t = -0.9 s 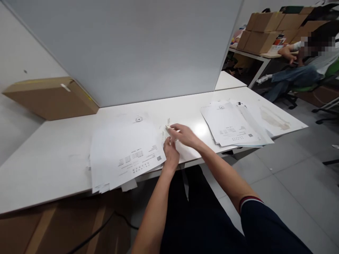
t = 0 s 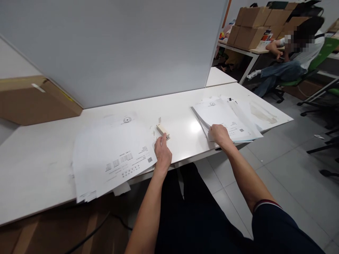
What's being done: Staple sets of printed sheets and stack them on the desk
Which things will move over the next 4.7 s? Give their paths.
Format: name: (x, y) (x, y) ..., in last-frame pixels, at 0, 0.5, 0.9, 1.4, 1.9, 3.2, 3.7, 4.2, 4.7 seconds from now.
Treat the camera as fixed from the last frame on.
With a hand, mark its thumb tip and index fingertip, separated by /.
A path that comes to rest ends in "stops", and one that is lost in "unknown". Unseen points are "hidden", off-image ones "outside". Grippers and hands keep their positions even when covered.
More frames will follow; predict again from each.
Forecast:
set of printed sheets with round seal: (221, 121) (197, 134) (185, 154) (191, 158) (186, 159) (204, 159) (202, 142) (182, 104) (180, 121)
left hand: (165, 145)/(165, 133) (176, 145)/(179, 141) (176, 153)/(176, 151) (176, 153)/(174, 152) (165, 151)/(165, 148) (182, 146)/(182, 146) (179, 143)/(170, 136) (146, 125)/(144, 123) (156, 125)/(152, 123)
right hand: (212, 130)/(212, 133) (199, 148)/(202, 153) (203, 150)/(204, 145) (210, 145)/(210, 148) (244, 136)/(242, 137) (221, 141)/(215, 147) (221, 145)/(217, 142) (211, 117)/(209, 108) (201, 122)/(197, 116)

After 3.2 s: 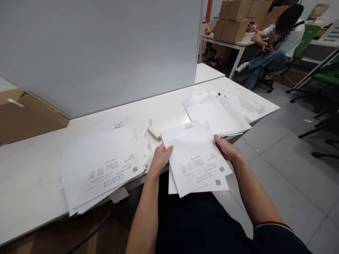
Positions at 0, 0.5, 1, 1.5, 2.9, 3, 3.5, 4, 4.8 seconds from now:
set of printed sheets with round seal: (194, 157) (190, 140) (159, 106) (163, 122) (168, 114) (166, 113) (198, 143) (200, 160) (197, 148)
left hand: (174, 146)/(175, 145) (170, 144)/(161, 137) (127, 130)/(126, 128) (141, 128)/(136, 127) (149, 130)/(150, 127) (151, 130)/(151, 128) (147, 141)/(148, 134) (153, 147)/(156, 134) (155, 149)/(158, 135)
right hand: (212, 137)/(207, 143) (211, 141)/(207, 138) (195, 115)/(193, 106) (188, 120)/(185, 115) (184, 127)/(183, 126) (186, 127)/(183, 127) (212, 145)/(211, 147) (211, 155)/(212, 159) (212, 147)/(212, 149)

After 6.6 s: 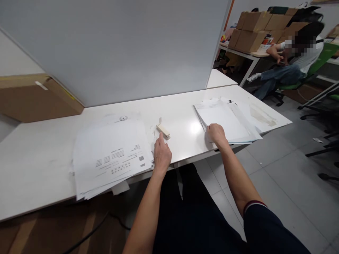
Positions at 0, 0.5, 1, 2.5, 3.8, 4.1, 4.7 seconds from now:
set of printed sheets with round seal: (222, 121) (227, 122) (200, 151) (200, 156) (207, 114) (192, 120) (189, 141)
left hand: (167, 144)/(162, 132) (177, 146)/(174, 138) (181, 148)/(181, 149) (169, 143)/(169, 145) (162, 130)/(163, 130) (163, 131)/(163, 125) (167, 140)/(168, 136)
right hand: (208, 128)/(208, 131) (211, 133)/(212, 137) (210, 152)/(210, 152) (222, 150)/(221, 154) (213, 127)/(209, 121) (205, 130)/(200, 125) (211, 143)/(209, 144)

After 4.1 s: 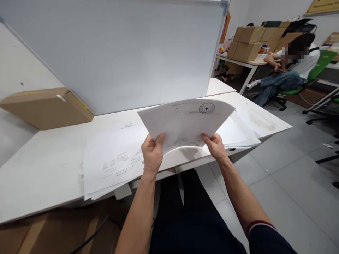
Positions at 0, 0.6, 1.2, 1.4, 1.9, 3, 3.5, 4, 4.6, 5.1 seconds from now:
set of printed sheets with round seal: (184, 125) (186, 143) (208, 172) (207, 170) (206, 169) (209, 155) (166, 154) (118, 154) stops
set of sheets with folded corner: (233, 131) (233, 131) (233, 131) (233, 131) (233, 131) (233, 131) (233, 131) (233, 131) (233, 131) (211, 125)
left hand: (163, 135)/(163, 130) (167, 144)/(168, 140) (166, 148)/(166, 138) (165, 149)/(166, 138) (164, 150)/(167, 138) (164, 151)/(168, 138) (171, 148)/(170, 144) (169, 148)/(170, 140) (165, 150)/(167, 138) (166, 149)/(167, 139)
right hand: (203, 135)/(199, 130) (209, 147)/(208, 148) (219, 164)/(217, 165) (217, 163)/(215, 165) (217, 159)/(214, 161) (219, 151)/(217, 153) unknown

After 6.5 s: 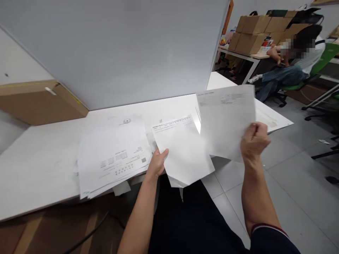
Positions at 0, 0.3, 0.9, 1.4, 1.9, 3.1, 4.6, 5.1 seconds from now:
set of sheets with folded corner: (185, 150) (192, 148) (180, 152) (180, 139) (182, 121) (200, 170) (209, 153) (130, 143)
left hand: (171, 148)/(171, 146) (169, 147)/(171, 145) (167, 146)/(171, 145) (166, 142)/(170, 138) (163, 135)/(164, 128) (175, 161)/(174, 154) (163, 147)/(167, 135) unknown
right hand: (253, 125)/(248, 124) (246, 124)/(242, 127) (201, 138)/(198, 140) (201, 128)/(198, 127) (203, 121)/(200, 117) (211, 159)/(210, 160) (219, 148)/(217, 150) (151, 132)/(151, 135)

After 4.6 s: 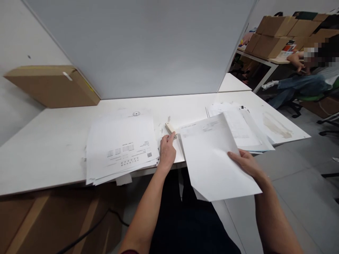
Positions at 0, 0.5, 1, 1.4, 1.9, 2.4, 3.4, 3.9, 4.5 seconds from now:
set of sheets with folded corner: (217, 157) (139, 136) (125, 142) stops
set of printed forms with tables: (239, 128) (239, 128) (239, 128) (239, 128) (238, 125) (228, 128) (207, 138) stops
right hand: (227, 153)/(224, 154) (160, 128)/(159, 131) (161, 126)/(162, 125) (215, 132)/(224, 127) (222, 133)/(221, 138) (216, 138)/(216, 142) (199, 158)/(197, 161) (197, 172)/(193, 161) (197, 172)/(196, 162)

